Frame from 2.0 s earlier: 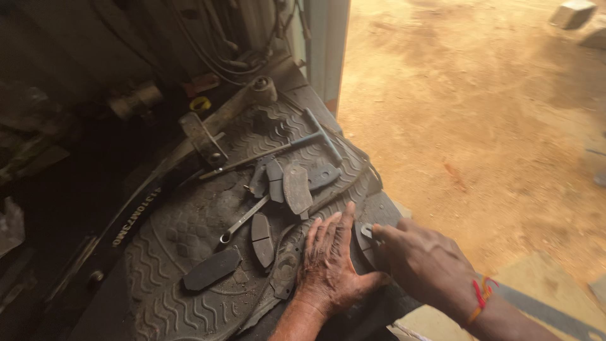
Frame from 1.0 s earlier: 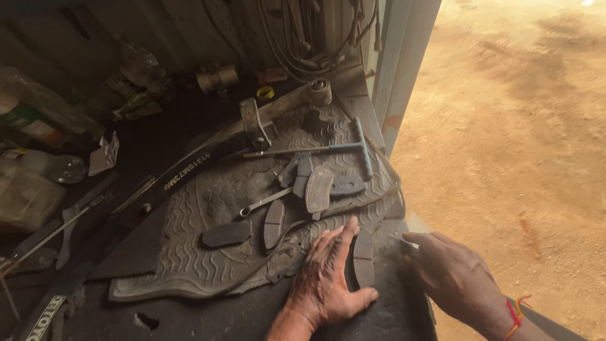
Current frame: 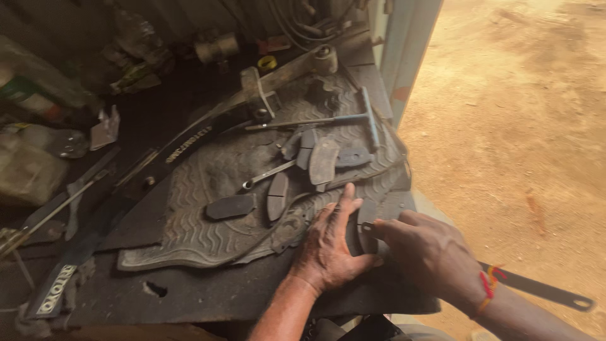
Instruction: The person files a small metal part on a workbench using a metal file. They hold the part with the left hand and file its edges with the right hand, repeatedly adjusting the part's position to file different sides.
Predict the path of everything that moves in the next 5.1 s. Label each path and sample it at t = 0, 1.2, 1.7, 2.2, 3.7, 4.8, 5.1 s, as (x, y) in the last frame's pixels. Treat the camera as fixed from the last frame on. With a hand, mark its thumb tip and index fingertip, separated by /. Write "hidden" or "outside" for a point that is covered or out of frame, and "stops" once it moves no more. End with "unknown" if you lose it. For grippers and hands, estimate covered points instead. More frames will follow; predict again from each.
flat metal hacksaw blade: (507, 278) (490, 242) (463, 231) (464, 229) (460, 225) (440, 238) (446, 245)
grooved brake pad: (367, 230) (365, 227) (359, 224) (360, 223) (362, 215) (355, 221) (356, 221)
left hand: (376, 264)/(345, 182) (376, 266)/(344, 181) (375, 264)/(344, 180) (377, 264)/(350, 178) (371, 264)/(355, 194) (369, 265)/(352, 200) (370, 265)/(356, 196)
right hand: (389, 238)/(371, 223) (382, 241)/(370, 227) (374, 237)/(361, 221) (367, 236)/(364, 222) (369, 234)/(356, 213) (356, 246)/(340, 223) (359, 241)/(342, 215)

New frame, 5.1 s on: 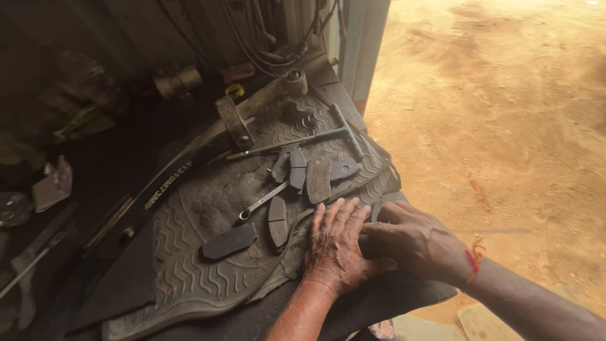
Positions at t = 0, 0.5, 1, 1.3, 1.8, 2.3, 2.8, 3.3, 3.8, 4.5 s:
flat metal hacksaw blade: (464, 232) (498, 233) (491, 230) (457, 224) (547, 330) (546, 333) (516, 305) (521, 311) (509, 290) (511, 299)
grooved brake pad: (370, 230) (384, 228) (387, 226) (385, 228) (382, 231) (381, 232) (379, 234) (382, 235) (379, 231) (378, 232)
right hand: (381, 249)/(360, 227) (407, 240)/(391, 227) (403, 243)/(392, 229) (476, 233)/(465, 224) (414, 271)/(405, 242) (405, 264)/(384, 242) (395, 250)/(382, 235) (405, 240)/(391, 224) (400, 232)/(388, 216) (393, 235)/(386, 212)

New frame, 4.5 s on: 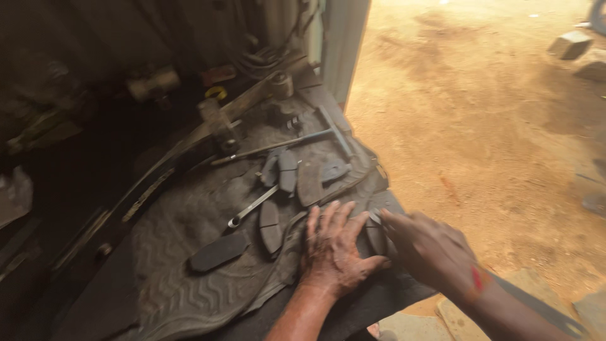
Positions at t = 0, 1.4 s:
flat metal hacksaw blade: (509, 290) (409, 259)
right hand: (391, 234)/(382, 212) (420, 269)/(406, 246)

